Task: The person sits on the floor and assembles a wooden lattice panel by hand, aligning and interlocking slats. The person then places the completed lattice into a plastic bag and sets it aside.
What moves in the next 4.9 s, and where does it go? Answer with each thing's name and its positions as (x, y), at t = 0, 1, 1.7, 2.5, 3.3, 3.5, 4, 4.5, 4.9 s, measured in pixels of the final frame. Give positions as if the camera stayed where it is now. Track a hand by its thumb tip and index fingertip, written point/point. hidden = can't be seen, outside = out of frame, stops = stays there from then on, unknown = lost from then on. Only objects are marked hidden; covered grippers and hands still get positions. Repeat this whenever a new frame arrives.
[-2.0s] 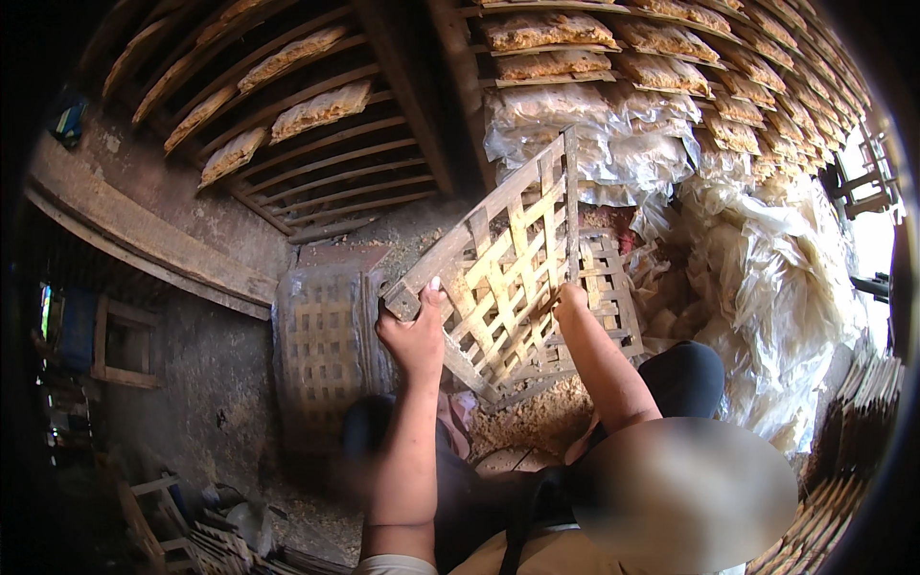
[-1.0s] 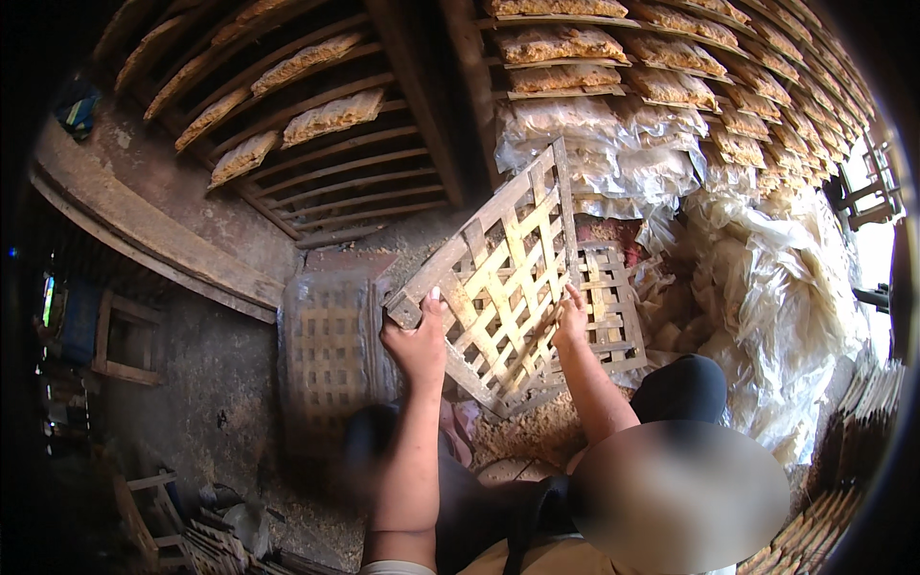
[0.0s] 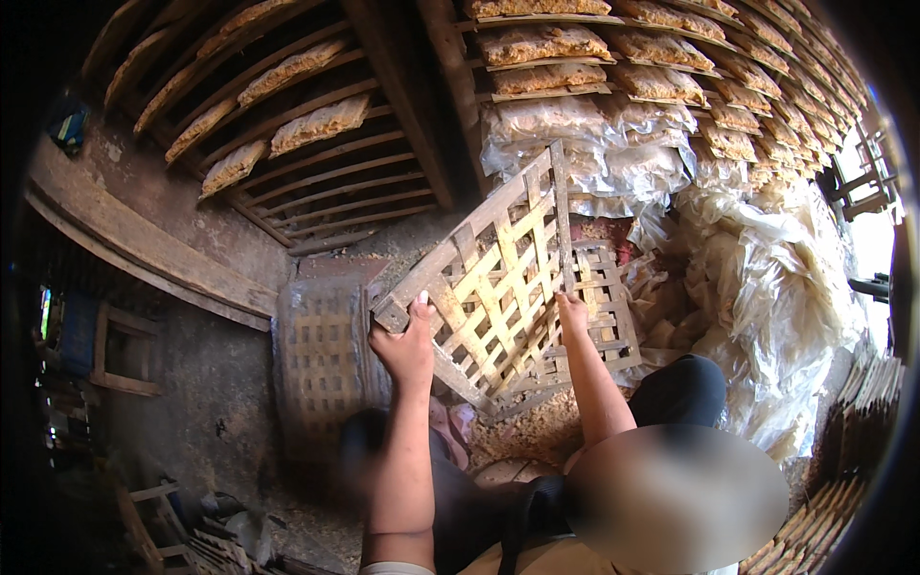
woven bamboo lattice tray: (496, 290) (499, 276) (515, 285) (513, 287) (515, 291) (524, 291) stops
left hand: (420, 297)/(410, 289) (399, 308)/(417, 280) (385, 316)/(389, 264) (382, 329)/(379, 275) (388, 331)/(388, 276) (390, 334)/(390, 279) (392, 334)/(399, 285) stops
right hand: (556, 291)/(557, 295) (498, 291)/(523, 258) (463, 370)/(459, 356) (463, 366)/(458, 360) (462, 367)/(461, 364) (461, 361)/(456, 364) (464, 356)/(451, 353) (455, 363)/(452, 353) (457, 359)/(454, 350)

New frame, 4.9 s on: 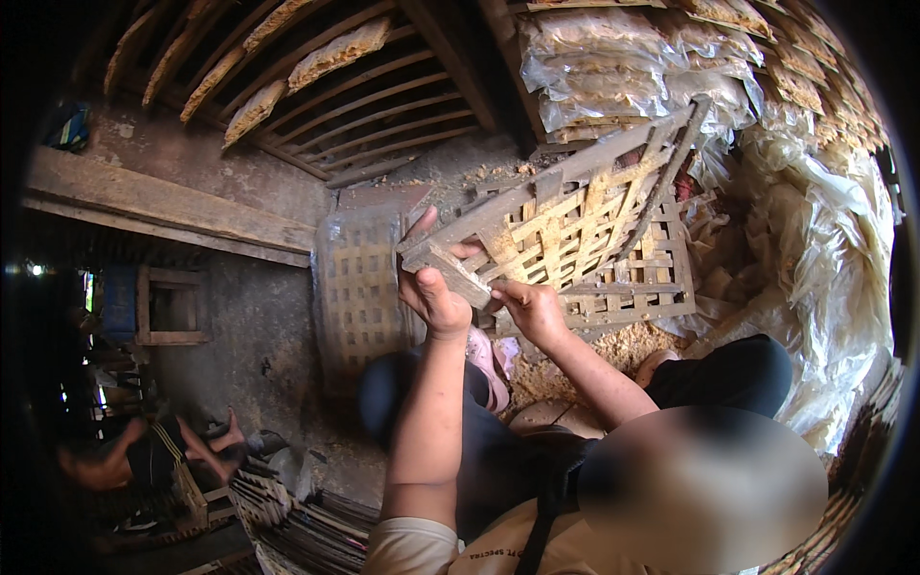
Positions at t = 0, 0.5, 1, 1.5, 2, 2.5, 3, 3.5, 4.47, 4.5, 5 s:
woven bamboo lattice tray: (572, 220) (568, 219) (560, 216) (564, 216) (563, 218) (567, 218) (560, 218) (573, 220) (525, 224) stops
left hand: (414, 272)/(422, 210) (418, 272)/(431, 218) (412, 266)/(434, 227) (408, 272)/(445, 241) (418, 276)/(447, 240) (408, 274)/(412, 210) (410, 251)/(405, 209) (420, 233)/(405, 204) (398, 230)/(377, 207) (399, 230)/(378, 207) (400, 228)/(388, 207)
right hand: (496, 296)/(493, 286) (496, 289)/(500, 297) (496, 306)/(493, 293) (480, 284)/(472, 276) (471, 283)/(469, 282) (475, 295)/(469, 271) (543, 337)/(548, 337) (490, 333)/(502, 313) (527, 334)/(530, 331) stops

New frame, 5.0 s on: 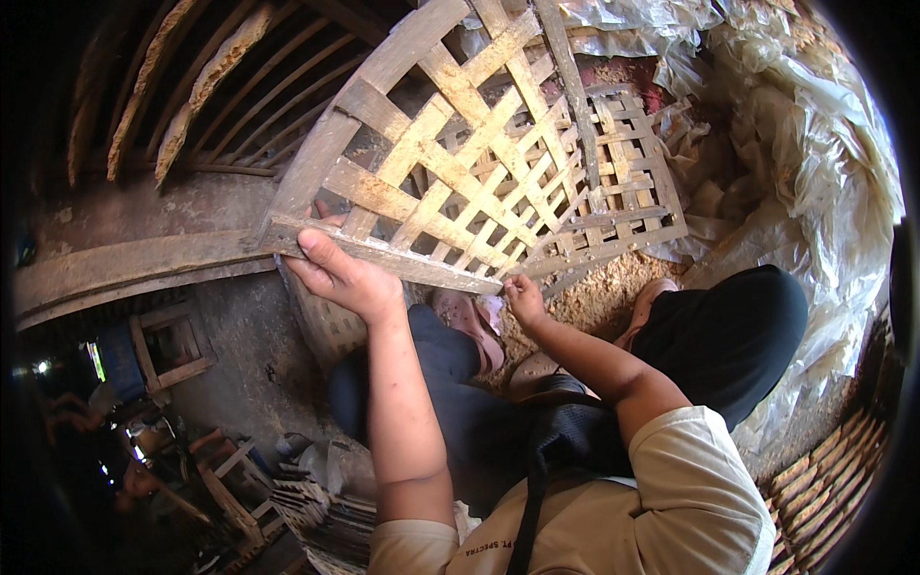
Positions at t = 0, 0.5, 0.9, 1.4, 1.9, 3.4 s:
right hand: (503, 283)/(504, 285) (500, 281)/(497, 282) (496, 272)/(491, 272) (500, 283)/(499, 282) (503, 287)/(502, 281) (546, 248)/(554, 250)

